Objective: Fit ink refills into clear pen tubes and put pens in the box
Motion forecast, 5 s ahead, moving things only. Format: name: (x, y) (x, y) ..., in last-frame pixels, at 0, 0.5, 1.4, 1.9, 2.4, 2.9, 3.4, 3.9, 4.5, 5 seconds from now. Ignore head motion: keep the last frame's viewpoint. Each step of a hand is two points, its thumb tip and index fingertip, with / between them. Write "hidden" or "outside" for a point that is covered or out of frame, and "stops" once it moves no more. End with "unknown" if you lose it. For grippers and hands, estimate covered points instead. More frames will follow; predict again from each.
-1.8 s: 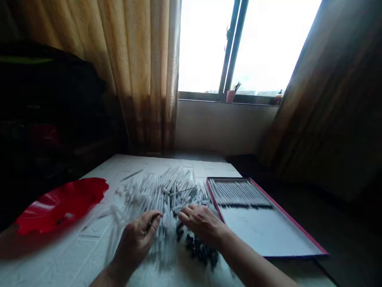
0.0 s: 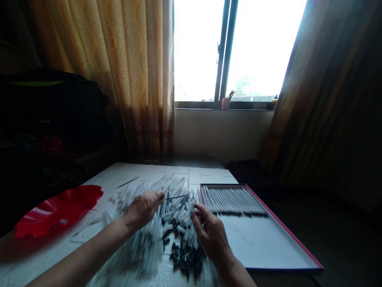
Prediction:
clear pen tube: (194, 211) (184, 219) (180, 223) (179, 225) (179, 226) (188, 216) (188, 217) (176, 227) (163, 246) (164, 250)
black ink refill: (176, 197) (164, 213) (160, 212) (165, 212) (169, 215) hidden hidden hidden hidden hidden
left hand: (163, 202)/(163, 200) (144, 207)/(146, 214) (140, 204)/(145, 209) (154, 198)/(152, 205) (161, 200)/(156, 209) (176, 209)/(183, 202) (175, 246)/(174, 250) (160, 246)/(161, 246) (150, 240)/(161, 242) unknown
right hand: (194, 214)/(191, 206) (186, 222)/(180, 215) (182, 227)/(176, 218) (182, 227)/(175, 219) (181, 226)/(172, 220) (187, 219)/(183, 217) (189, 218)/(184, 214) (179, 230)/(173, 227) (167, 247)/(162, 248) (166, 251)/(163, 250)

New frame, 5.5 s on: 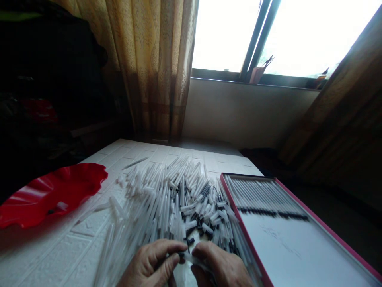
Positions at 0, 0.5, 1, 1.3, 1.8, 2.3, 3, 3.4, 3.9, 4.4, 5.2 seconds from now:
left hand: (181, 255)/(188, 251) (181, 256)/(189, 253) (181, 256)/(187, 254) (183, 254)/(189, 253) (183, 253)/(188, 252) (182, 255)/(187, 250) (178, 255)/(181, 261) (178, 258)/(183, 254) (175, 257)/(179, 262) (175, 255)/(174, 271) (175, 259)/(180, 262)

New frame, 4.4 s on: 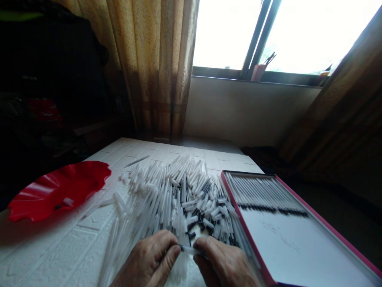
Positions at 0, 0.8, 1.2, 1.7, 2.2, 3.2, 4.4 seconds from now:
left hand: (176, 247)/(176, 262) (177, 251)/(181, 254) (177, 248)/(181, 254) (177, 246)/(180, 258) (177, 253)/(182, 250) (176, 250)/(179, 258) (177, 247)/(177, 261)

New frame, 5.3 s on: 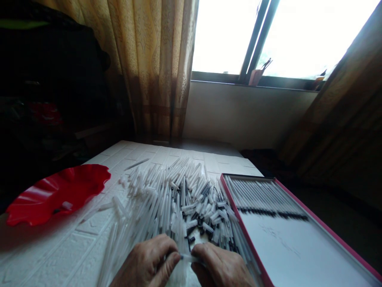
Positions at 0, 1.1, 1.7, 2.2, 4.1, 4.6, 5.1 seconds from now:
clear pen tube: (190, 258) (201, 241) (218, 237) (222, 230) (169, 249) (168, 249) (177, 243)
left hand: (177, 253)/(176, 267) (169, 239)/(179, 232) (169, 230)/(176, 219) (169, 233)/(180, 229) (164, 218)/(166, 219) (167, 221)/(166, 226) (171, 223)/(173, 218)
right hand: (198, 264)/(194, 263) (208, 248)/(198, 245) (225, 231)/(224, 235) (235, 227)/(231, 225) unknown

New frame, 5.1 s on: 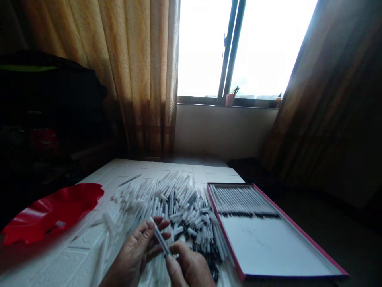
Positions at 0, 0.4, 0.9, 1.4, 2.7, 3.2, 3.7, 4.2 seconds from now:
clear pen tube: (162, 242) (227, 194) (221, 196) (217, 198) hidden hidden hidden hidden
black ink refill: hidden hidden hidden hidden hidden (192, 204) (197, 220) (203, 216)
left hand: (155, 222)/(160, 222) (159, 227)/(159, 222) (151, 223)/(150, 218) (139, 208)/(136, 204) (130, 206)/(135, 203) (143, 219)/(148, 213) (174, 198)/(173, 193) (174, 191)/(172, 188)

